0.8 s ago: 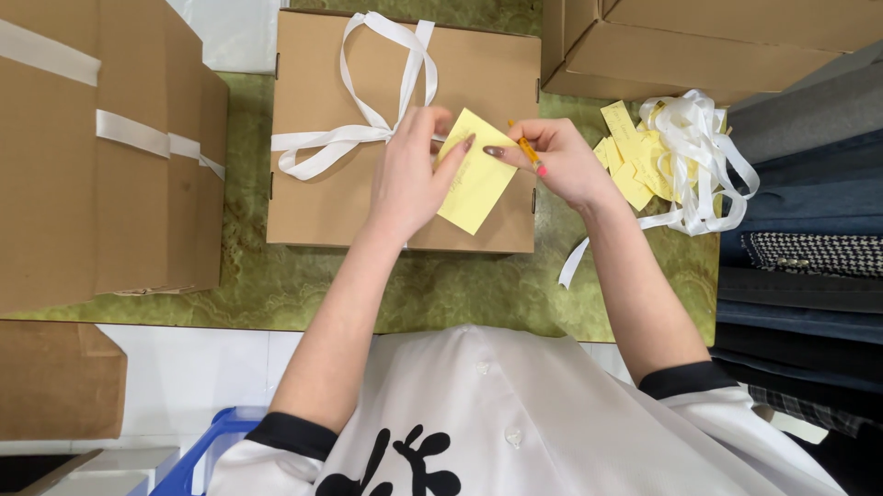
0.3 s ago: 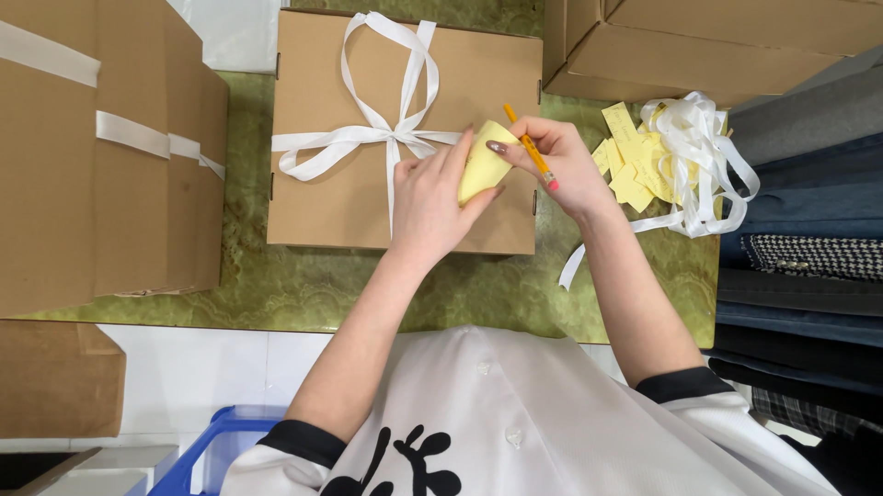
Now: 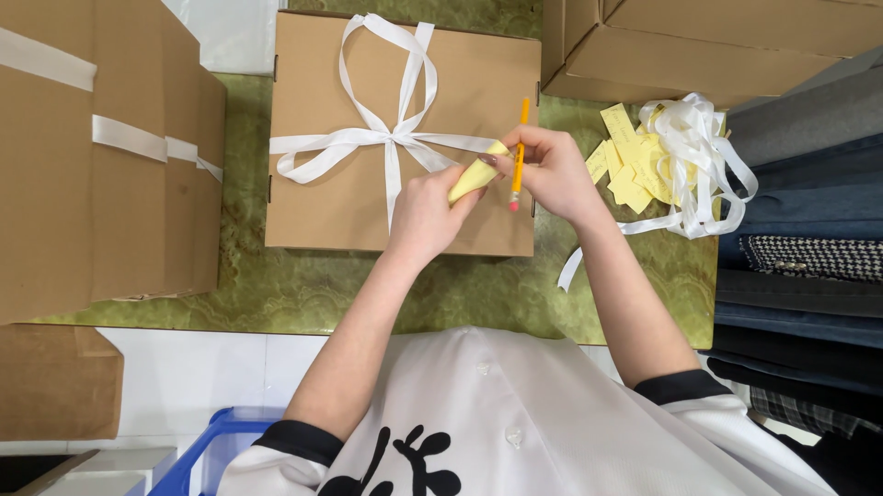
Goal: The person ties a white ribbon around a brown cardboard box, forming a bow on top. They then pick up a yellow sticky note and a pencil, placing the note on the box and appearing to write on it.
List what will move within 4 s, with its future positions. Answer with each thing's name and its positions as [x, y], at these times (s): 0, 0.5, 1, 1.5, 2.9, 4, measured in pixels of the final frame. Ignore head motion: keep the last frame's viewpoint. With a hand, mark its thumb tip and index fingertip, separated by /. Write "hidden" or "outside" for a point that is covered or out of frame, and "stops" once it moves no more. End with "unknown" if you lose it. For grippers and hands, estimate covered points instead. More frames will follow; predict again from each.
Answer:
yellow sticky note: [475, 176] [475, 179] [484, 196] [482, 198] [492, 198] [478, 192]
orange pencil with pink eraser: [520, 154] [529, 141] [518, 160] [519, 169] [536, 175] [513, 159]
left hand: [479, 197]/[474, 175] [471, 199]/[477, 185] [477, 193]/[484, 199] [469, 194]/[474, 211] [446, 171]/[451, 143] [450, 192]/[453, 158]
right hand: [488, 162]/[492, 156] [489, 163]/[502, 144] [481, 183]/[488, 165] [482, 175]/[490, 171] [507, 183]/[514, 179] [484, 166]/[494, 165]

